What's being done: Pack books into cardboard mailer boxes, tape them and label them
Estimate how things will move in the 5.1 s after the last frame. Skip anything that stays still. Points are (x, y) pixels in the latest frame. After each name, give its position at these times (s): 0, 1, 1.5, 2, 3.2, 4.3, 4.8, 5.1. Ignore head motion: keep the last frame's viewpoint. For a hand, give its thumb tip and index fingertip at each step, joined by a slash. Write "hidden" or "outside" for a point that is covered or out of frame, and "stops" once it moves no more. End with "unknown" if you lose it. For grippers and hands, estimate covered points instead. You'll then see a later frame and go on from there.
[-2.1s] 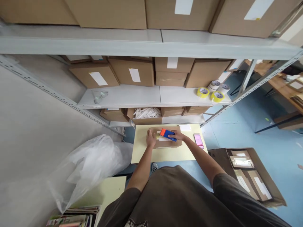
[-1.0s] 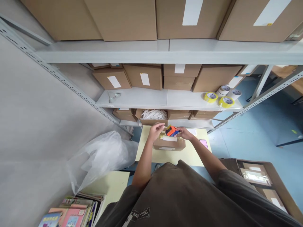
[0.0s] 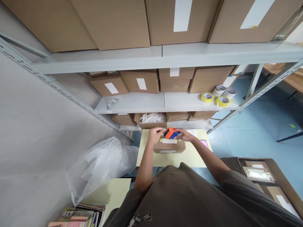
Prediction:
brown cardboard mailer box: (169, 143) (169, 143) (169, 143) (169, 143) (169, 142) (159, 137) (150, 142) (159, 141)
orange and blue tape dispenser: (171, 134) (176, 138) (174, 139) (174, 138) (173, 139) (175, 134) (153, 132) (170, 135)
left hand: (166, 129)/(166, 131) (150, 134)/(149, 138) unknown
right hand: (173, 139)/(174, 136) (175, 140)/(181, 139) (172, 142)/(177, 139) (172, 140)/(177, 138) (172, 140)/(176, 138) (174, 134)/(180, 136) (148, 134)/(155, 130) (166, 135)/(173, 132)

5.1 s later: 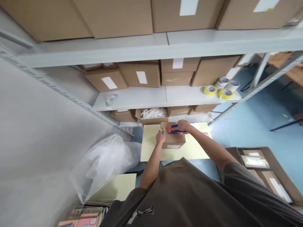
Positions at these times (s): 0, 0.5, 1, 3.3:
brown cardboard mailer box: (163, 136) (178, 134) (160, 136) (169, 134)
orange and blue tape dispenser: (175, 129) (205, 134) (161, 130) (197, 131)
right hand: (170, 130)/(177, 127) (203, 134)/(211, 136) (158, 132)/(164, 130) (194, 132)/(201, 130)

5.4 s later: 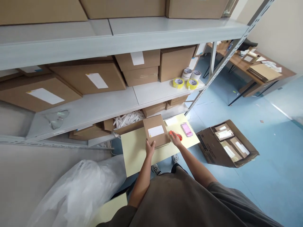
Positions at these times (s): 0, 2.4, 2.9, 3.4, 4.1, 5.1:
white adhesive label: hidden (172, 119) (167, 119) (162, 122) (160, 121) (158, 123)
left hand: (154, 141)/(147, 137) (168, 120)/(169, 121) (163, 117)/(164, 119) (157, 123)/(157, 125) (155, 122)/(154, 125) (156, 126)/(154, 128)
right hand: (170, 133)/(170, 132) (182, 123)/(180, 121) (173, 118)/(170, 117) (169, 119)/(170, 119) (171, 119)/(171, 118) (171, 124)/(167, 121)

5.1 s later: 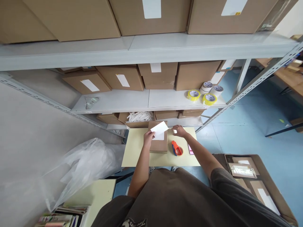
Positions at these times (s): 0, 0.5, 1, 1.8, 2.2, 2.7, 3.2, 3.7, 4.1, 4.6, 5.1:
white adhesive label: (159, 129) (152, 126) (150, 126) (149, 127) (149, 128) (149, 129) (153, 138) (152, 140) (153, 140) (154, 140) (155, 139)
left hand: (156, 131)/(154, 132) (156, 131)/(155, 130) (154, 132)/(153, 130) (151, 132)/(152, 128) (152, 133)/(152, 130) (153, 134)/(152, 130) (156, 137)/(157, 134) (157, 140)/(157, 137) (157, 141)/(159, 138) (158, 141)/(160, 138) (160, 141)/(161, 138)
right hand: (173, 134)/(171, 130) (160, 135)/(160, 136) (157, 135)/(158, 138) (158, 135)/(158, 138) (157, 136)/(158, 140) (157, 137)/(158, 140) (156, 138)/(157, 140) (155, 138)/(156, 140) (156, 139)/(157, 142) (157, 139)/(159, 142) (158, 139)/(160, 141)

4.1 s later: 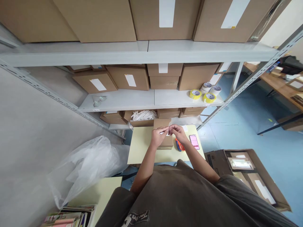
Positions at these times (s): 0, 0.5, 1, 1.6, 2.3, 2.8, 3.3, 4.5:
white adhesive label: (165, 130) (167, 130) (168, 129) (171, 126) (172, 122) stops
left hand: (170, 130)/(170, 128) (171, 130)/(171, 128) (172, 130)/(173, 128) (172, 128)/(172, 126) (171, 126)/(172, 125) (171, 126)/(173, 124) stops
right hand: (169, 128)/(169, 131) (170, 128)/(171, 131) (171, 128)/(172, 131) (172, 126)/(173, 129) (173, 125)/(172, 127) stops

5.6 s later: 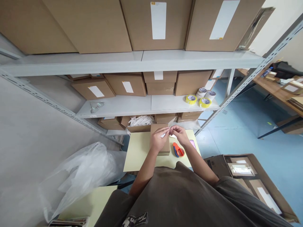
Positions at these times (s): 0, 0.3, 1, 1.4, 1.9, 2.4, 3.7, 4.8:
white adhesive label: (169, 126) (170, 125) (171, 126) (170, 125) (171, 124) (173, 121) (174, 120) (115, 143)
white label backing paper: hidden hidden hidden hidden hidden hidden (173, 122) (138, 125)
left hand: (168, 131)/(171, 129) (169, 131)/(172, 129) (168, 129)/(169, 128) (169, 130)/(171, 129) (168, 128)/(169, 127) (169, 124)/(169, 124) (170, 122)/(171, 122) (115, 142)/(118, 142)
right hand: (170, 130)/(171, 132) (170, 130)/(171, 131) (170, 130)/(171, 132) (170, 129)/(171, 130) (170, 128)/(171, 130) (171, 126)/(172, 128) (173, 124)/(173, 126) (135, 122)/(137, 125)

